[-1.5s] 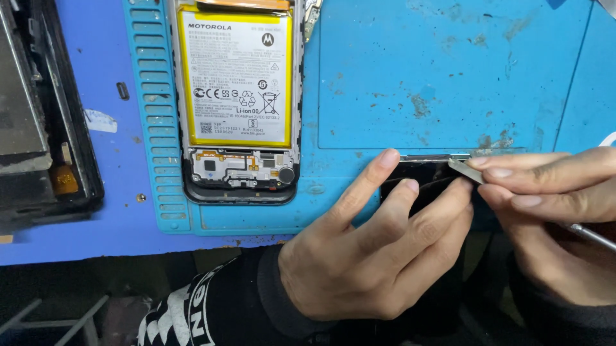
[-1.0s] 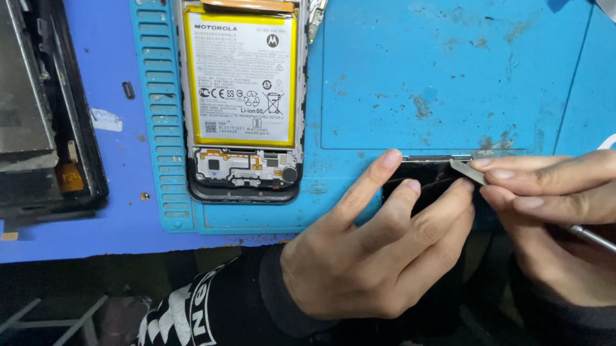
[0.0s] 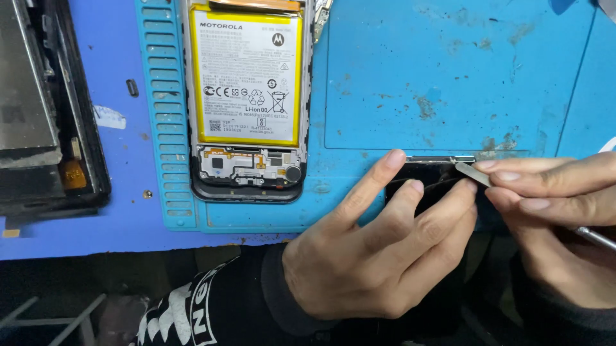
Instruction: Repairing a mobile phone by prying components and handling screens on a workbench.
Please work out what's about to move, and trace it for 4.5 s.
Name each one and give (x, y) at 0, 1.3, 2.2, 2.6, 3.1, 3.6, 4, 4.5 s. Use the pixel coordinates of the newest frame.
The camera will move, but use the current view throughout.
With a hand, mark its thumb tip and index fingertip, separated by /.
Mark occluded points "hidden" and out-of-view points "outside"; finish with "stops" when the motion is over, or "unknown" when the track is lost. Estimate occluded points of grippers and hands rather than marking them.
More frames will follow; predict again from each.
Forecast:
metal scalpel knife: (583, 232) (577, 233) (570, 233) stops

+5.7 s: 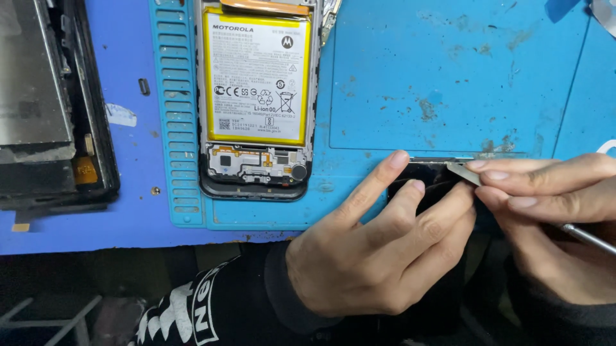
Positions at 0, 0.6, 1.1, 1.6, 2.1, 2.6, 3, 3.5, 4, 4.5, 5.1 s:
metal scalpel knife: (569, 229) (574, 228) (567, 229) (565, 230) (563, 230) (561, 231) (572, 229) (568, 227) (566, 229) (562, 231) (590, 231)

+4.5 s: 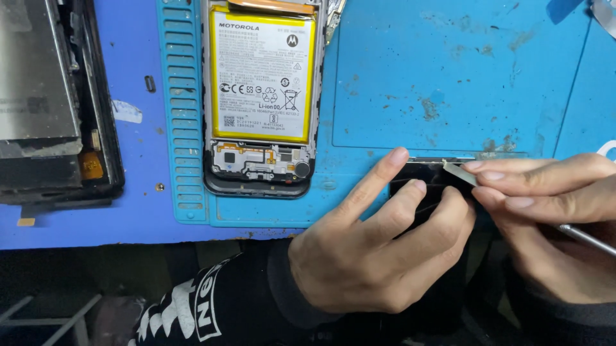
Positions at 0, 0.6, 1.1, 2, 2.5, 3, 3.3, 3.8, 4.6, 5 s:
metal scalpel knife: (566, 229) (594, 229) (564, 229) (554, 189) (558, 206) (557, 207) (547, 201) (554, 196) (552, 195) (547, 194)
black phone screen panel: (434, 194) (436, 194) (437, 196) (434, 164) (430, 182) (422, 180) (422, 177) stops
left hand: (434, 232)/(452, 211) (437, 231)/(450, 212) (438, 235)/(452, 213) (444, 199)/(479, 184) (443, 225)/(476, 196) (434, 223)/(458, 191) (425, 213)/(445, 187) (425, 208)/(439, 182) (425, 211)/(439, 186) (426, 214)/(441, 186)
right hand: (479, 190)/(510, 208) (492, 188)/(521, 206) (483, 186)/(510, 212) (475, 169)/(496, 168) (478, 177)/(504, 178) (467, 173)/(502, 180) (465, 165)/(503, 180) (474, 156)/(495, 185) (470, 155)/(490, 185) (472, 158)/(495, 182)

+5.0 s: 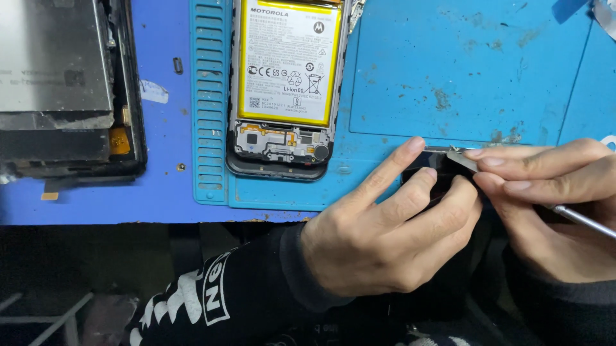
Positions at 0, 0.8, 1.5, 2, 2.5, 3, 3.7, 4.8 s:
metal scalpel knife: (563, 210) (565, 210) (582, 205) (574, 204) (570, 205) (574, 207) (563, 205) (569, 209)
right hand: (487, 171)/(510, 196) (488, 171)/(507, 196) (501, 172)/(530, 191) (492, 170)/(520, 191) (486, 168)/(509, 197) (492, 170)/(515, 197) stops

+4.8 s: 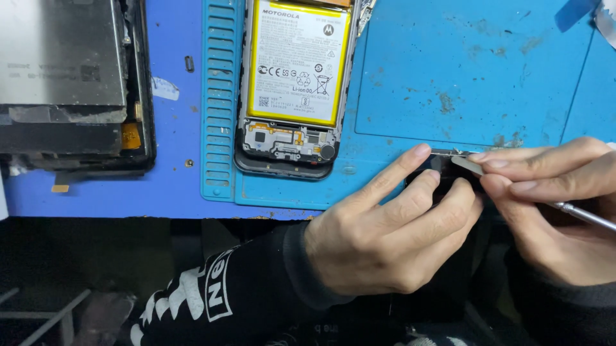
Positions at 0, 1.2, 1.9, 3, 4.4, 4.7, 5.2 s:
metal scalpel knife: (568, 208) (546, 189) (549, 191) (531, 197) stops
black phone screen panel: (445, 187) (437, 168) (442, 166) (424, 175) stops
left hand: (442, 231)/(465, 198) (445, 206)/(470, 189) (448, 207)/(466, 190) (425, 221)/(444, 188) (426, 216)/(446, 186) (429, 214)/(447, 186) (423, 214)/(443, 184)
right hand: (488, 172)/(513, 198) (472, 166)/(492, 168) (474, 162)/(497, 170) (459, 166)/(496, 180) stops

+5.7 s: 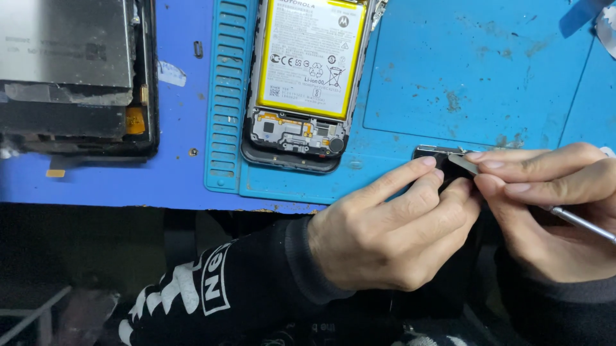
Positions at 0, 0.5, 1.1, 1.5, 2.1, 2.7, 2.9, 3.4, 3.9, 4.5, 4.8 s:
metal scalpel knife: (560, 212) (560, 208) (559, 208) (560, 209) (556, 209) (554, 209) stops

